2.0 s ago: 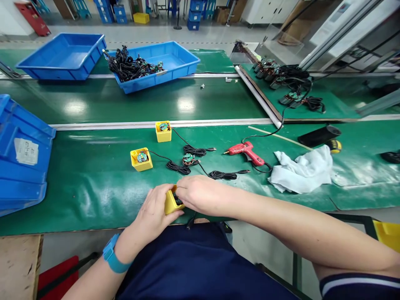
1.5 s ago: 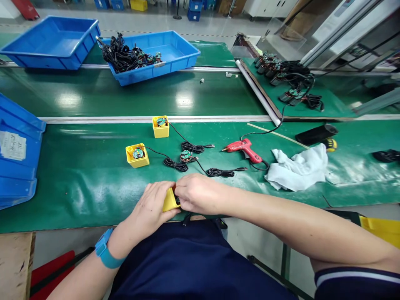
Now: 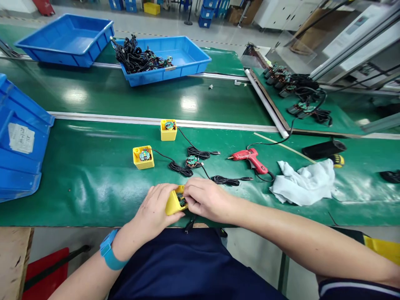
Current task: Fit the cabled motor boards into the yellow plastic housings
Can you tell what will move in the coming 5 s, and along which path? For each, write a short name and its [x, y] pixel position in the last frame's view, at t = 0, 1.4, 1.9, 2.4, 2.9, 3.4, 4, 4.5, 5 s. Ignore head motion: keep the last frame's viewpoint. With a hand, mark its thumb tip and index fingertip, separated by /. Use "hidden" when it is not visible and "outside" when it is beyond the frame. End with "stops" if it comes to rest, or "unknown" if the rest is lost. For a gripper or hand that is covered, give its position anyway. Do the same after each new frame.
yellow housing with cabled motor board: [177, 201] [187, 210] [185, 211] [184, 208] [184, 209] [183, 210] [180, 208] stops
left hand: [180, 210]/[179, 189] [184, 209]/[183, 200] [185, 209]/[182, 201] [186, 208]/[180, 198] [185, 208]/[181, 200] [182, 207]/[181, 202] [186, 208]/[176, 198] [189, 210]/[177, 196] [189, 211]/[176, 193]
right hand: [187, 196]/[186, 202] [194, 213]/[191, 218] [193, 215]/[194, 220] [197, 212]/[192, 215] [194, 211]/[192, 215] [192, 213]/[192, 218] [197, 214]/[193, 218] [204, 213]/[201, 218] [202, 211]/[199, 213]

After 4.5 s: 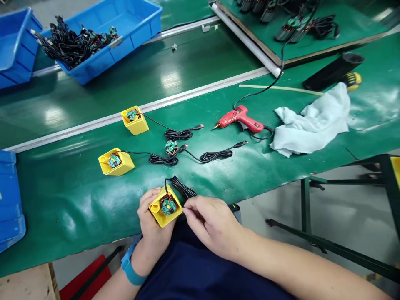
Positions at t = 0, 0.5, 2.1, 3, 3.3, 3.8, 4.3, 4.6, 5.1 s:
yellow housing with cabled motor board: [166, 207] [165, 205] [160, 186] [160, 185] [156, 189] [162, 203] [167, 204] stops
left hand: [179, 207]/[156, 198] [179, 206]/[156, 195] [158, 191]/[153, 194] [151, 189]/[153, 195] [153, 196]/[144, 183] [165, 211]/[159, 180] [170, 211]/[170, 181] [170, 209]/[170, 179] [168, 210]/[169, 183]
right hand: [189, 209]/[187, 216] [189, 206]/[186, 210] [204, 187]/[199, 187] [208, 184]/[201, 186] [208, 182]/[200, 180] [176, 205]/[177, 201] [180, 201]/[185, 201] [182, 198]/[188, 204] [184, 199]/[189, 206]

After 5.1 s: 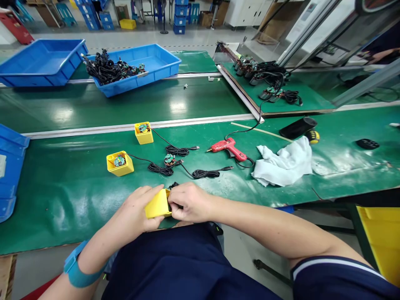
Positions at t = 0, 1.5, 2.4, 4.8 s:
right hand: [173, 204]/[177, 210] [169, 196]/[166, 203] [170, 201]/[166, 206] [162, 197]/[155, 190]

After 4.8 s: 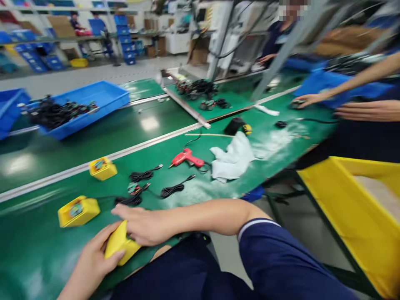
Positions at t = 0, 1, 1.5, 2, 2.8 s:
yellow housing with cabled motor board: [122, 243] [122, 248] [119, 253] [118, 257] [106, 270]
right hand: [130, 237]/[122, 232] [135, 235]/[135, 236] [127, 245]/[126, 248] [133, 248]/[134, 255] [137, 236]/[135, 237]

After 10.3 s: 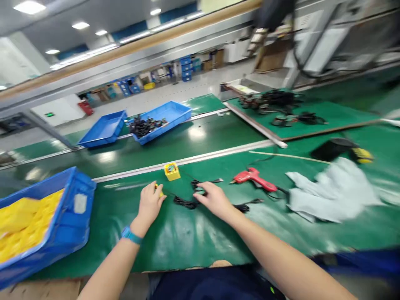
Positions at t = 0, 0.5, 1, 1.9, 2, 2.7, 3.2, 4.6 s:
yellow housing with cabled motor board: [158, 191] [149, 188] stops
motor board with black cable: [200, 193] [195, 208] [189, 225] [206, 224] [206, 225] [196, 218] [185, 225] [176, 222]
yellow plastic housing: hidden hidden hidden [165, 218] [164, 218] [180, 221] [178, 226] [181, 225]
left hand: [164, 193]/[164, 185] [63, 194]/[56, 191] unknown

